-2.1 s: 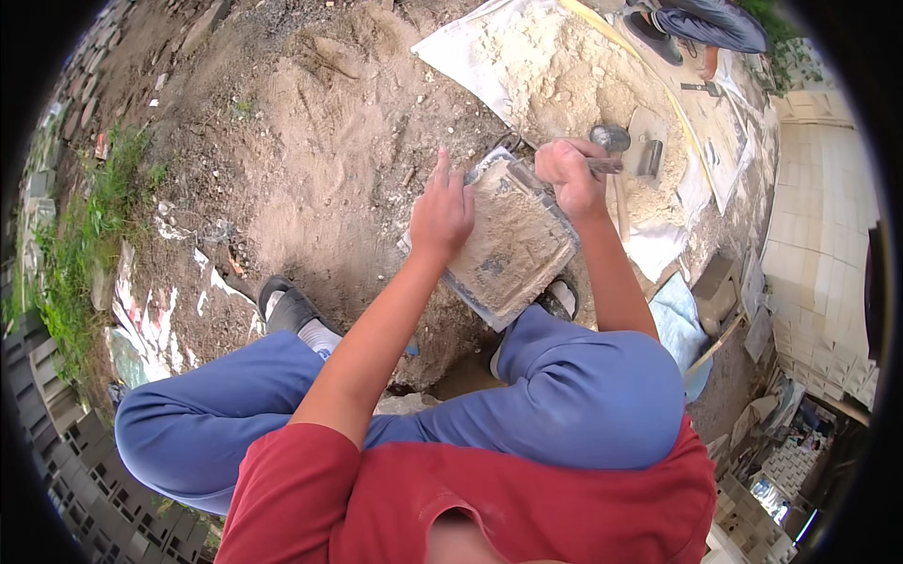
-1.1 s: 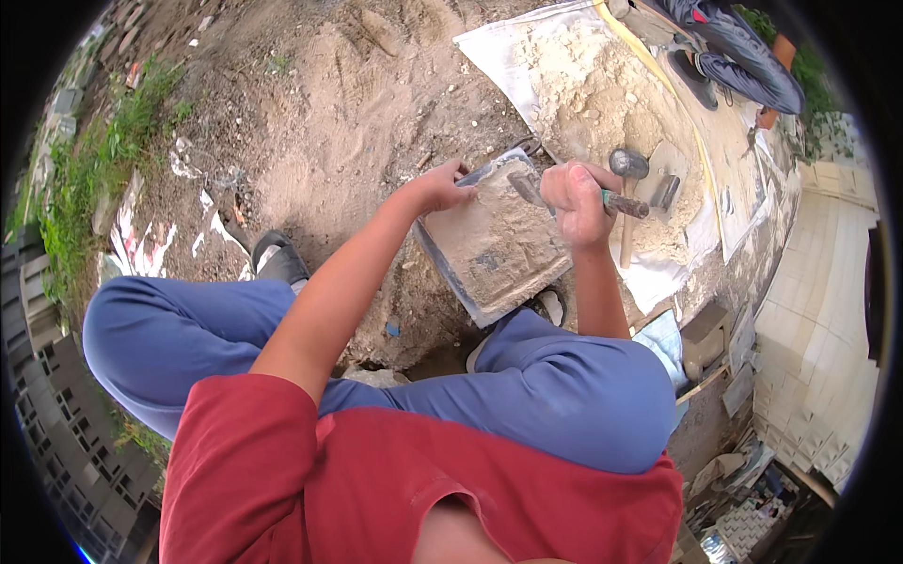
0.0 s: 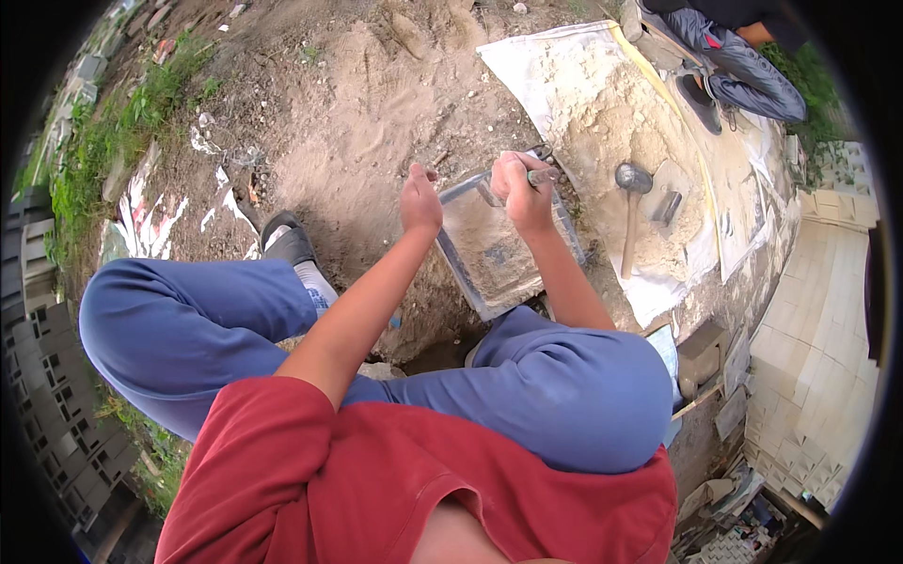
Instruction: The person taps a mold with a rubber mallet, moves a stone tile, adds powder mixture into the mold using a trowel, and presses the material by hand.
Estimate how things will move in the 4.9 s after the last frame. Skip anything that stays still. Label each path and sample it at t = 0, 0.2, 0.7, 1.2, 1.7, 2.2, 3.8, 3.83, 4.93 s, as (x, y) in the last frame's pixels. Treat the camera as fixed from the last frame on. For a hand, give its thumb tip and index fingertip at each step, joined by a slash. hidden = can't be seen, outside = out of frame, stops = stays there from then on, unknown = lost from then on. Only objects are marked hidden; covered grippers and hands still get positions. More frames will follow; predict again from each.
rubber mallet with wooden handle: (632, 192) (632, 192) (632, 192) (632, 190) (619, 202) (534, 211) (494, 210) (497, 216) (490, 246)
small green-handled hand tool: (528, 180) (519, 187) (625, 269) (602, 276) stops
left hand: (416, 165)/(435, 179) (422, 164)/(429, 172) (522, 229)/(536, 189) (519, 238)/(529, 194) (483, 164)/(481, 151) (431, 137)/(460, 152) (439, 138)/(467, 149) stops
right hand: (508, 157)/(513, 188) (502, 166)/(507, 195) (618, 243)/(613, 266) (616, 229)/(626, 223) (612, 260)/(605, 277) (554, 257)/(568, 269) (521, 259)/(533, 277) (520, 260)/(534, 277) (529, 277)/(542, 288)

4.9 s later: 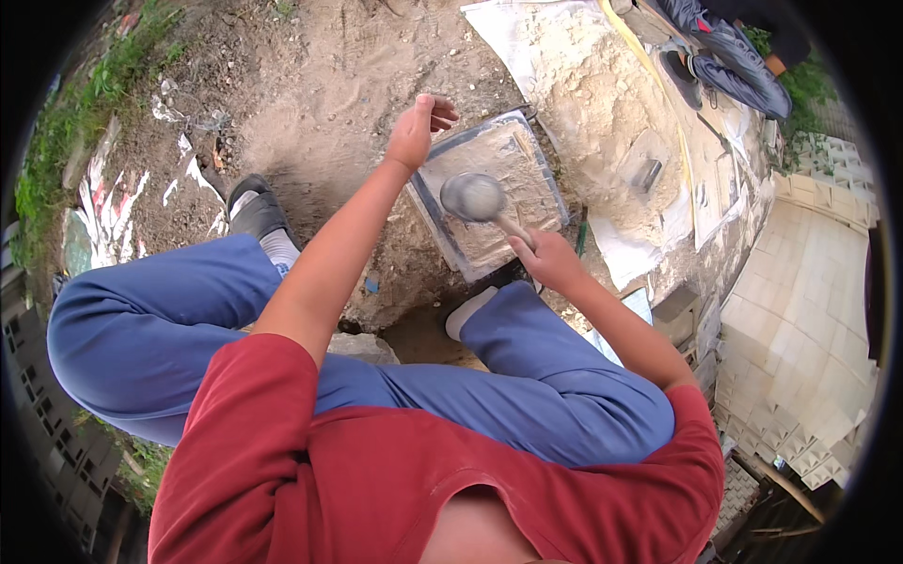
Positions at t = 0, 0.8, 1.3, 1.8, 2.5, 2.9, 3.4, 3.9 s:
rubber mallet with wooden handle: (483, 204) (529, 180) (563, 216) (592, 207) (582, 135) (582, 135) (576, 119) (576, 119)
flat rectangular trowel: (643, 169) (643, 169) (643, 169) (643, 169) (643, 169) (643, 169) (639, 158) (662, 175)
left hand: (423, 92)/(452, 106) (437, 99)/(447, 114) (509, 171)/(516, 136) (516, 171)/(527, 135) (522, 188)/(532, 155) (528, 221)/(542, 182) (516, 187)/(526, 144) (523, 188)/(531, 149)
right hand: (514, 237)/(527, 249) (539, 222)/(545, 237) (553, 256)/(557, 269) (572, 245)/(570, 262) (585, 213)/(592, 220) (583, 217)/(586, 226) (634, 162)/(640, 169) (677, 188)/(664, 185)

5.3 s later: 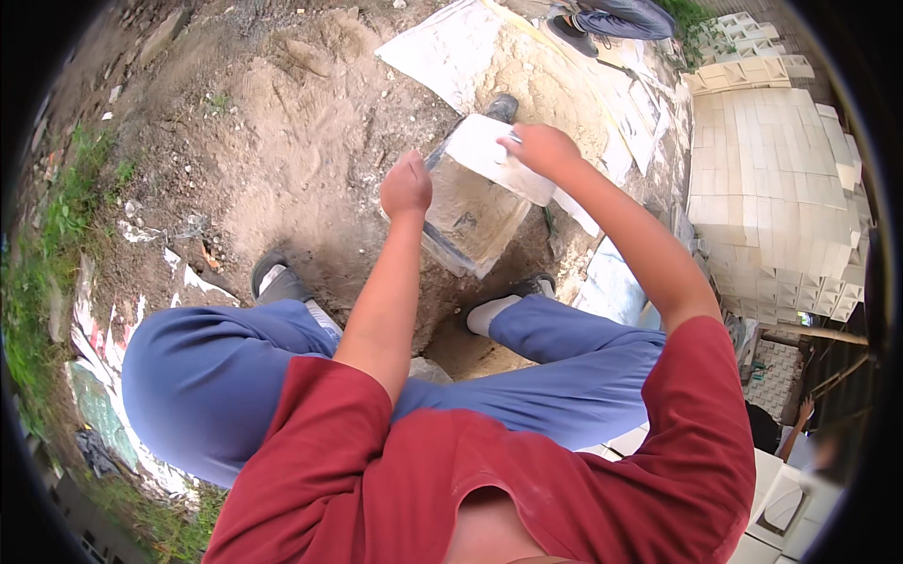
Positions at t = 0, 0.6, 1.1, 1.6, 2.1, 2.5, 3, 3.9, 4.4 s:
flat rectangular trowel: (499, 158) (531, 191) (542, 225) (490, 174) (560, 229) (517, 249) (564, 244) (579, 199) (582, 183)
left hand: (412, 154)/(416, 166) (411, 152)/(416, 162) (408, 152)/(413, 164) (413, 152)/(420, 160) (420, 150)/(415, 165) (418, 149)/(413, 162) (450, 159)/(437, 149) (502, 215)/(505, 181) (509, 217)/(510, 181)
right hand: (502, 145)/(524, 150) (536, 179)/(554, 184) (541, 214)/(558, 217) (491, 159)/(510, 167) (567, 214)/(572, 234) (524, 224)/(527, 250) (581, 225)/(579, 247) (578, 194)/(584, 200) (571, 195)/(577, 192)

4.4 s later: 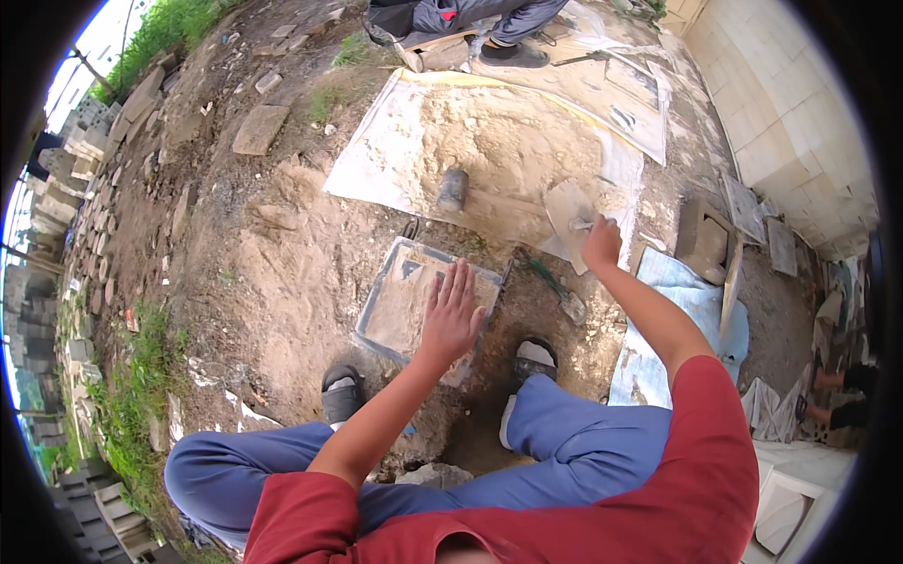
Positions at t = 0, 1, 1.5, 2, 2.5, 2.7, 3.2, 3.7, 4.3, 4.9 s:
small green-handled hand tool: (547, 278) (553, 264) (539, 238) (496, 279) (491, 306) (489, 321) (484, 340) (495, 344) (561, 271) (565, 304)
left hand: (484, 308)/(471, 269) (457, 309)/(447, 277) (434, 308)/(417, 274) (432, 308)/(418, 274) (428, 308)/(417, 274) (428, 306)/(417, 274) (438, 311)/(417, 274) (454, 336)/(416, 279) (368, 314)/(371, 323) (374, 282)/(370, 306)
right hand: (583, 237)/(591, 229) (539, 266)/(551, 274) (516, 211)/(534, 247) (467, 266)/(490, 291) (460, 291)/(479, 313) (458, 306)/(476, 326) (454, 327)/(473, 342) (462, 336)/(480, 350) (543, 271)/(561, 279) (522, 269)/(496, 290)

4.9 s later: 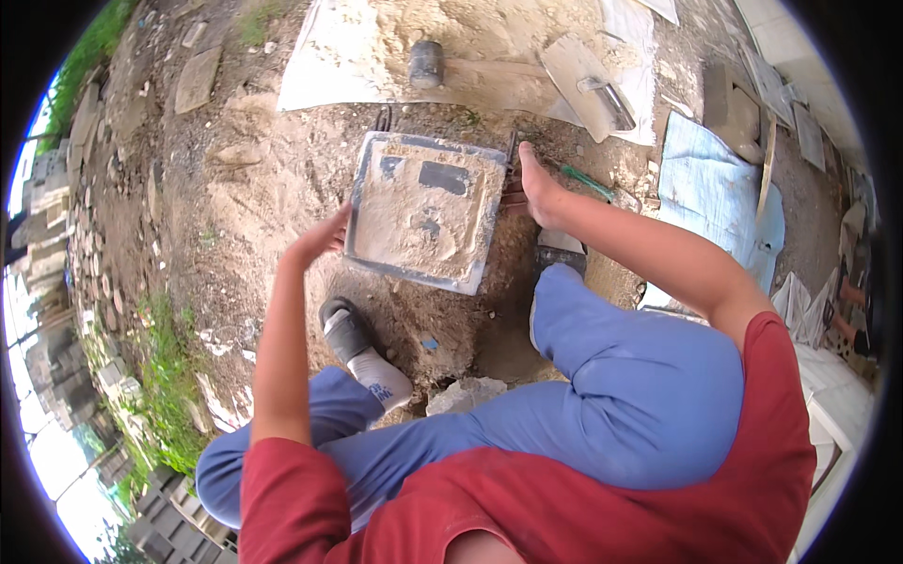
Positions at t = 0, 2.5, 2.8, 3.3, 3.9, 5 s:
rubber mallet with wooden handle: (436, 65) (408, 19) (494, 18) (545, 275) (500, 204) (550, 260)
left hand: (352, 197)/(359, 222) (388, 155)/(382, 149) (398, 151)/(392, 136) (398, 149)/(384, 126) (395, 146)/(383, 123) (472, 239)/(490, 201)
right hand: (521, 146)/(495, 173) (461, 52)/(463, 26) (515, 86)/(539, 71) (537, 317)/(561, 318) (509, 239)/(524, 244) (583, 222)/(587, 223)

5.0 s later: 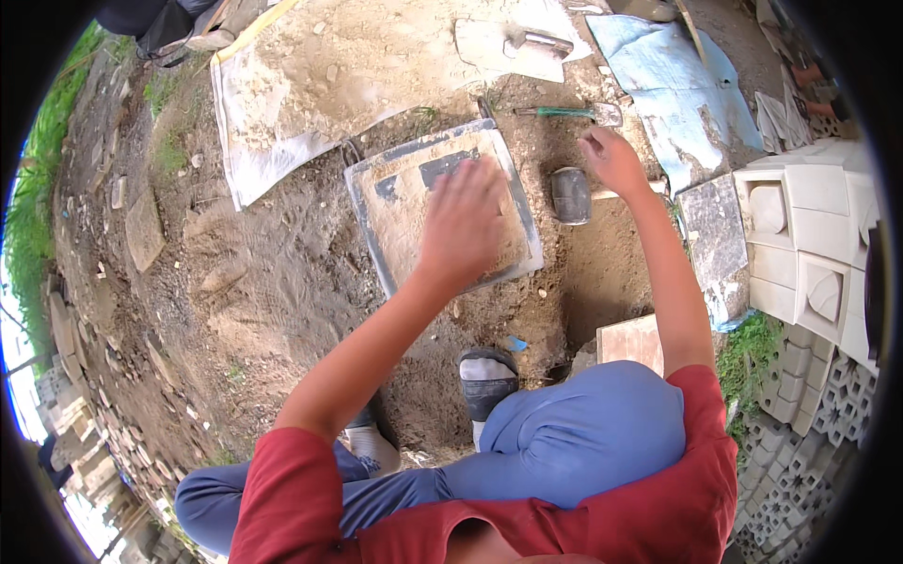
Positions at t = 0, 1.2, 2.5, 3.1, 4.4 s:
rubber mallet with wooden handle: (578, 196) (578, 196) (578, 196) (577, 166) (450, 227)
small green-handled hand tool: (559, 111) (641, 104) (556, 232) (556, 232) hidden
left hand: (501, 215)/(495, 169) (450, 238)/(418, 192) (464, 263)/(449, 221) (389, 219)/(362, 188) (379, 203)/(371, 183)
right hand: (582, 146)/(585, 146) (708, 94)/(656, 79) (603, 186)/(599, 172) (584, 194)/(596, 187) (474, 240)/(494, 221)

